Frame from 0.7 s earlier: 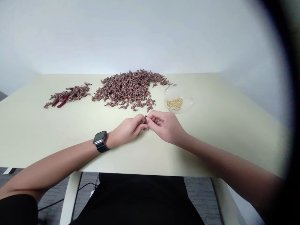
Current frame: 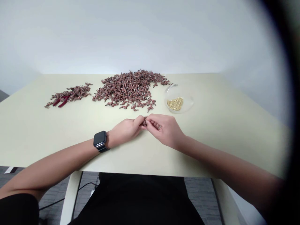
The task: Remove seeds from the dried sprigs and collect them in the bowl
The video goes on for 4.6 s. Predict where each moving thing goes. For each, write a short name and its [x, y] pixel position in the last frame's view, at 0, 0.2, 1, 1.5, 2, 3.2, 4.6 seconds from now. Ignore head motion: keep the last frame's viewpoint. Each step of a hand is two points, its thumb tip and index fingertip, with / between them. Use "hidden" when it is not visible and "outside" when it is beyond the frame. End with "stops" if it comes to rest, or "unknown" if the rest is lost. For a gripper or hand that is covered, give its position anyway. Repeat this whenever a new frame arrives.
right hand: [149, 124]/[152, 129] [148, 122]/[150, 127] [150, 126]/[151, 131] [147, 123]/[150, 128] [150, 120]/[147, 119] [149, 122]/[151, 127] [151, 120]/[149, 122]

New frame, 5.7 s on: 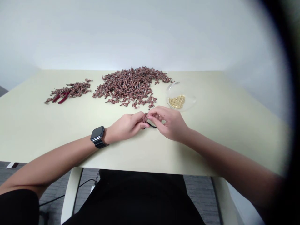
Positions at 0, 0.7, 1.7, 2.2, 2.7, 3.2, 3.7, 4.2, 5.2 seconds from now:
dried reddish-brown sprig: [145, 117] [144, 116] [138, 109] [136, 107] [136, 108] [139, 111] [143, 114] [143, 115] [140, 113]
left hand: [146, 124]/[144, 123] [148, 124]/[142, 122] [144, 114]/[140, 114] [139, 108]/[137, 111] [140, 110]/[137, 114] [140, 108]/[141, 113] [145, 113]/[146, 119] [145, 113]/[147, 118] [141, 109]/[144, 113]
right hand: [151, 118]/[149, 120] [151, 117]/[150, 114] [181, 89]/[178, 92] [176, 100]/[174, 102] [176, 99]/[174, 97] [180, 89]/[181, 87] [155, 110]/[156, 109] [154, 112]/[153, 111] [154, 111]/[152, 113]

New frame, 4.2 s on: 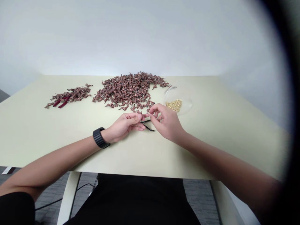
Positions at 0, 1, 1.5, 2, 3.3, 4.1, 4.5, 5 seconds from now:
left hand: [143, 116]/[145, 121] [139, 113]/[142, 117] [143, 118]/[144, 124] [145, 119]/[145, 124] [146, 124]/[149, 124] [146, 124]/[147, 129] [146, 125]/[146, 127] [147, 126]/[149, 125]
right hand: [152, 115]/[151, 114] [152, 115]/[150, 116] [151, 114]/[150, 114] [150, 114]/[152, 119] [148, 119]/[149, 121] [149, 122]/[149, 125] [147, 117]/[149, 122] [148, 119]/[152, 124]

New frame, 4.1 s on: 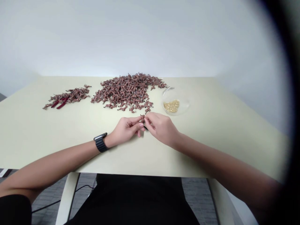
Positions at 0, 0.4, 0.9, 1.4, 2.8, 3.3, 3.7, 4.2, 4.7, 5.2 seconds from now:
left hand: [145, 124]/[146, 129] [144, 125]/[144, 127] [146, 126]/[148, 125] [143, 126]/[146, 117] [142, 126]/[146, 116] [145, 126]/[147, 122] [142, 128]/[146, 117] [145, 127]/[147, 121] [142, 128]/[146, 118] [146, 126]/[148, 122]

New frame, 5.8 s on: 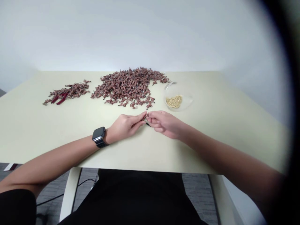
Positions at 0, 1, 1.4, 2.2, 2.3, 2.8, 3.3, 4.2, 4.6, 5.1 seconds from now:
dried reddish-brown sprig: [146, 116] [145, 117] [144, 115] [145, 116] [145, 117] [145, 118] [145, 118] [144, 119] [143, 121] [142, 123]
left hand: [143, 124]/[148, 114] [144, 123]/[148, 119] [145, 121]/[147, 115] [147, 123]/[148, 125] [147, 123]/[148, 125] [145, 124]/[145, 127] [145, 124]/[146, 125] [145, 122]/[142, 125] [145, 125]/[141, 126] [140, 127]/[139, 127]
right hand: [149, 118]/[152, 121] [149, 119]/[153, 125] [149, 115]/[151, 121] [149, 119]/[154, 124] [149, 120]/[153, 124] [148, 120]/[155, 125] [147, 118]/[151, 125] [147, 121]/[149, 124] [147, 125]/[154, 130] [145, 125]/[148, 132]

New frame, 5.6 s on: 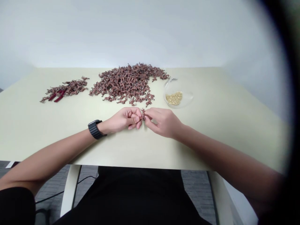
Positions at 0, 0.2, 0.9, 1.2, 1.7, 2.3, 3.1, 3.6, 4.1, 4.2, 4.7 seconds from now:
dried reddish-brown sprig: [142, 115] [143, 115] [142, 116] [113, 91] hidden hidden hidden hidden hidden hidden hidden
dried reddish-brown sprig: hidden hidden hidden hidden hidden hidden [116, 95] [122, 97] [125, 98] [127, 98] [140, 110]
left hand: [144, 119]/[140, 120] [144, 120]/[140, 122] [142, 119]/[140, 120] [111, 86]/[111, 88] [85, 84]/[81, 79] [109, 94]/[109, 96] [120, 94]/[116, 97] [123, 98]/[119, 101] [127, 99]/[123, 104] [129, 99]/[125, 104] [144, 111]/[138, 112]
right hand: [147, 120]/[148, 122] [147, 119]/[148, 122] [147, 120]/[146, 121] [148, 119]/[146, 121] [149, 116]/[151, 120] [173, 97]/[172, 100] [172, 97]/[173, 99] [172, 96]/[171, 98] [176, 85]/[177, 86] [174, 85]/[176, 87] [148, 109]/[149, 111]

